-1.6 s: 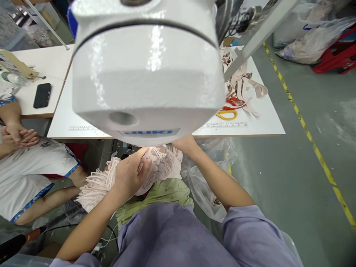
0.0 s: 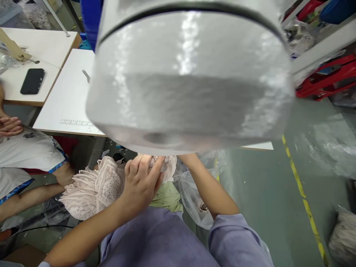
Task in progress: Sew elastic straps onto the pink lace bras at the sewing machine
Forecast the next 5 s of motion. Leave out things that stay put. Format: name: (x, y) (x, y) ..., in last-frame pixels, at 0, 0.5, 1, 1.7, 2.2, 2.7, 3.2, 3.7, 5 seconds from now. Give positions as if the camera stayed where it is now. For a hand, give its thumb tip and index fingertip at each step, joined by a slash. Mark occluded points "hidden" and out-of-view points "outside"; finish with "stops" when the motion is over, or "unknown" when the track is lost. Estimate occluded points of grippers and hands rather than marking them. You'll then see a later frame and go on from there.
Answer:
pink lace bra: (165, 168) (154, 166) (157, 171) (155, 174) (163, 206) (156, 181) (152, 198) (151, 199) (150, 210)
pink elastic strap: hidden hidden hidden hidden (201, 176) (186, 177) (159, 194) (159, 183) (152, 195)
left hand: (160, 172)/(163, 157) (136, 151)/(138, 150) (144, 156)/(135, 168) (143, 162)/(134, 174) (149, 205)/(144, 212) (127, 166)/(130, 163) (149, 194)/(149, 192) (142, 191)/(150, 186) (149, 186)/(154, 186)

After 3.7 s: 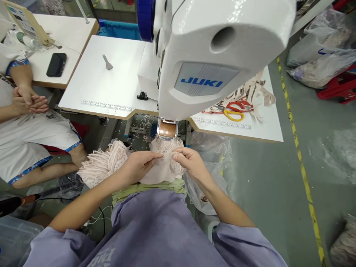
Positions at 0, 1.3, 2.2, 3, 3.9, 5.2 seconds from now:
pink lace bra: (164, 168) (163, 173) (166, 167) (167, 165) (167, 152) (178, 143)
pink elastic strap: (171, 155) (165, 162) (170, 154) (169, 154) hidden hidden
left hand: (157, 159)/(163, 157) (164, 155)/(167, 156) (166, 159)/(167, 157) (167, 155)/(161, 159) (153, 138)/(163, 133) (159, 136)/(164, 134)
right hand: (171, 157)/(170, 158) (165, 163)/(160, 163) (172, 154)/(169, 160) (171, 158)/(167, 158) (172, 135)/(168, 127) (177, 124)/(176, 127)

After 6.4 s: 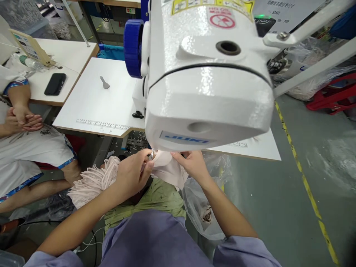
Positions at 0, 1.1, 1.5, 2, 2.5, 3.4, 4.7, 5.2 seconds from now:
pink lace bra: (169, 171) (151, 192) (152, 197) (160, 194) (165, 196) (170, 190) (171, 195) (170, 198)
pink elastic strap: hidden (146, 172) (144, 173) (153, 171) (160, 172) hidden hidden hidden
red and yellow scissors: (226, 134) (226, 134) (226, 134) (226, 134) (226, 134) (224, 124) (215, 139) (235, 186)
left hand: (150, 161)/(150, 154) (138, 173)/(141, 178) (142, 180)/(144, 184) (150, 174)/(148, 182) (156, 174)/(156, 182) (154, 174)/(149, 183) (158, 178)/(154, 182) (157, 175)/(156, 182)
right hand: (171, 151)/(172, 148) (140, 178)/(140, 176) (148, 180)/(147, 171) (152, 176)/(151, 176) (160, 174)/(164, 175) (228, 129)/(223, 123) (216, 141)/(219, 135) (229, 187)/(230, 178)

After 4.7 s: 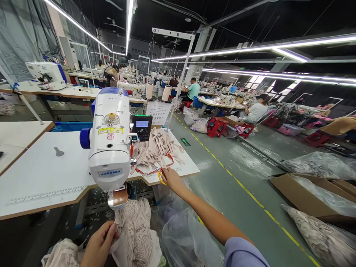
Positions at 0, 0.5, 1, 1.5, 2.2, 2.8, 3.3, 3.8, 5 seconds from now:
pink lace bra: (135, 239) (132, 241) (124, 244) (122, 239) (125, 233) (136, 225) (135, 239) (132, 208) (130, 207)
pink elastic strap: hidden hidden (115, 236) (112, 234) (111, 238) (124, 223) (133, 211) hidden hidden
red and yellow scissors: (161, 174) (177, 203) (135, 235) (142, 240) (142, 235) (160, 171) stops
left hand: (119, 223)/(117, 236) (117, 220)/(118, 232) (115, 224)/(120, 233) (112, 220)/(112, 235) (112, 221)/(114, 233) (110, 221)/(115, 220) (128, 217)/(126, 234) (119, 208)/(121, 199) (114, 207)/(115, 203)
right hand: (162, 176)/(163, 170) (176, 207)/(175, 199) (138, 242)/(134, 227) (145, 249)/(140, 230) (145, 238)/(141, 227) (154, 180)/(152, 176) (134, 208)/(134, 214) (128, 185)/(129, 186) (126, 182)/(126, 183)

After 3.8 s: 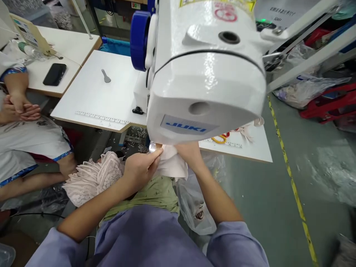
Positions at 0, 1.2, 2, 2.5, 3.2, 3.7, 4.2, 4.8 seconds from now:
pink lace bra: (171, 163) (169, 161) (171, 162) (170, 162) (164, 179) (164, 182) (153, 177) (177, 195)
pink elastic strap: hidden hidden hidden hidden (173, 196) (170, 198) (136, 145) hidden
left hand: (158, 158)/(161, 150) (152, 155)/(153, 150) (158, 158)/(160, 154) (155, 158)/(158, 155) (157, 181)/(156, 182) (154, 182)/(154, 184) (132, 157)/(127, 155) (175, 190)/(164, 192)
right hand: (171, 138)/(172, 139) (170, 134)/(169, 134) (173, 133)/(171, 131) (174, 134)/(173, 133) (165, 204)/(162, 206) (168, 204)/(163, 205) (189, 191)/(180, 191) (213, 92)/(215, 94)

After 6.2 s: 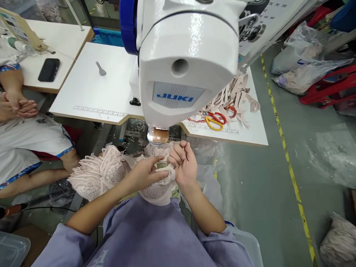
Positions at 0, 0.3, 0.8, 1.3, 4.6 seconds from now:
pink lace bra: (158, 184) (153, 186) (157, 181) (161, 174) (165, 150)
pink elastic strap: (172, 162) (169, 162) (174, 149) (171, 157) hidden
left hand: (167, 173)/(166, 164) (165, 172)/(151, 177) (159, 163)/(147, 172) (162, 169)/(155, 174) (154, 144)/(156, 142)
right hand: (187, 141)/(182, 148) (188, 140)/(186, 144) (182, 149)/(179, 152) (165, 162)/(159, 164) (165, 115)/(166, 117)

